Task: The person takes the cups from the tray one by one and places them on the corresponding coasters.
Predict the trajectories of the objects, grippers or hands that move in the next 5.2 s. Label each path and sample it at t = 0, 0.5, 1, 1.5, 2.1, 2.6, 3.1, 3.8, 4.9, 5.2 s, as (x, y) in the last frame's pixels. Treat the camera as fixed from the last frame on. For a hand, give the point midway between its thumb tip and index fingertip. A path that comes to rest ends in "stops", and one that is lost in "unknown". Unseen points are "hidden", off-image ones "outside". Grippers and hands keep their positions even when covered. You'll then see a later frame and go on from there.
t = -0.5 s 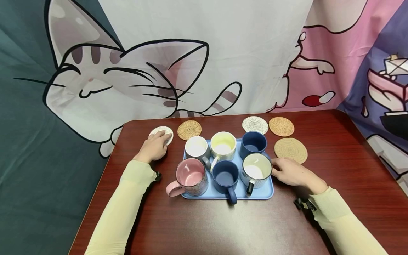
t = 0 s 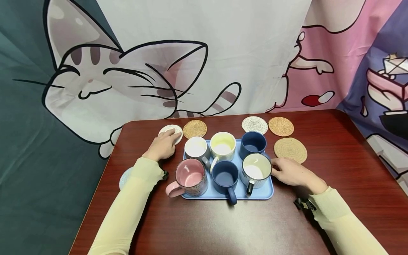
white woven coaster: (170, 135) (177, 132) stops
tan wicker coaster: (194, 130) (202, 129) stops
light blue woven coaster: (127, 178) (127, 178) (127, 178) (127, 178) (127, 178) (127, 178) (127, 178) (127, 178) (143, 176) (145, 175)
left hand: (175, 138) (183, 136) (184, 136) (182, 135) (182, 135) (182, 135) (180, 135) (160, 151) (140, 180) (144, 178)

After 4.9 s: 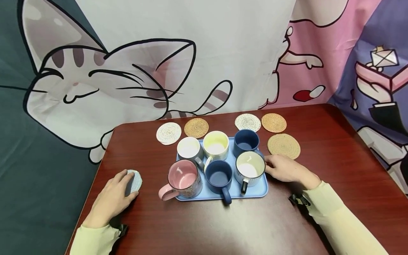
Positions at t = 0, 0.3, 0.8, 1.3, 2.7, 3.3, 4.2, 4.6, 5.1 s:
light blue woven coaster: (130, 182) (133, 180) (147, 171) (160, 163) stops
left hand: (133, 184) (137, 181) (148, 174) (161, 167) (166, 162) (162, 161) (163, 189) (167, 195) (171, 190)

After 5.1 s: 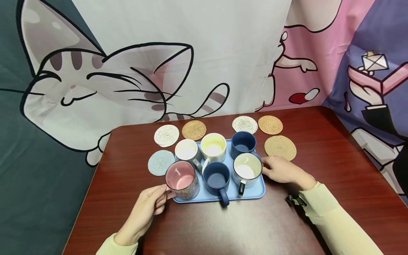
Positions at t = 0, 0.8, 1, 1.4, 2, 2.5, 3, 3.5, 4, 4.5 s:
pink patterned mug: (182, 180) (165, 180) (160, 175) (155, 155) (159, 135) (160, 125) stops
left hand: (169, 192) (140, 186) (134, 181) (133, 159) (142, 138) (146, 130) (145, 132) (147, 132) (135, 135) (158, 159)

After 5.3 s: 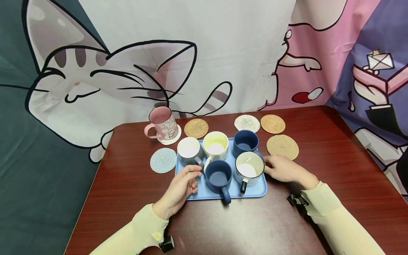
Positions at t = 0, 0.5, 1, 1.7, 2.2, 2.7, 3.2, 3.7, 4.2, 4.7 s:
grey mug with white interior: (191, 152) (191, 152) (190, 151) (188, 155) (186, 157) (179, 153) (158, 152) stops
left hand: (199, 172) (201, 169) (203, 166) (191, 171) (179, 170) (167, 169) (145, 167) stops

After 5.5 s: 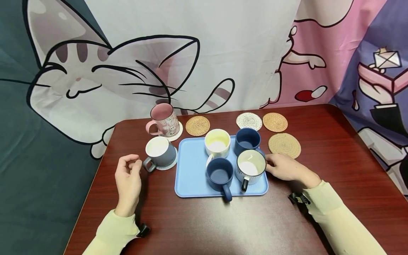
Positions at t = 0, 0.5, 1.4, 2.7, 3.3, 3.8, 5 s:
pale yellow mug: (217, 143) (217, 143) (217, 143) (217, 143) (214, 143) (212, 142) (207, 126)
left hand: (137, 159) (155, 162) (199, 161) (209, 161) (201, 158) (198, 156) (196, 140)

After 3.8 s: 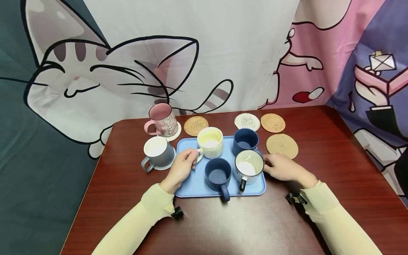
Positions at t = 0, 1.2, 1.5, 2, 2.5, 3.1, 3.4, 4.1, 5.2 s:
pale yellow mug: (210, 142) (205, 127) (202, 122) (196, 119) stops
left hand: (196, 156) (194, 140) (193, 136) (190, 132) (188, 133) (187, 138) (188, 149) (181, 172) (174, 173)

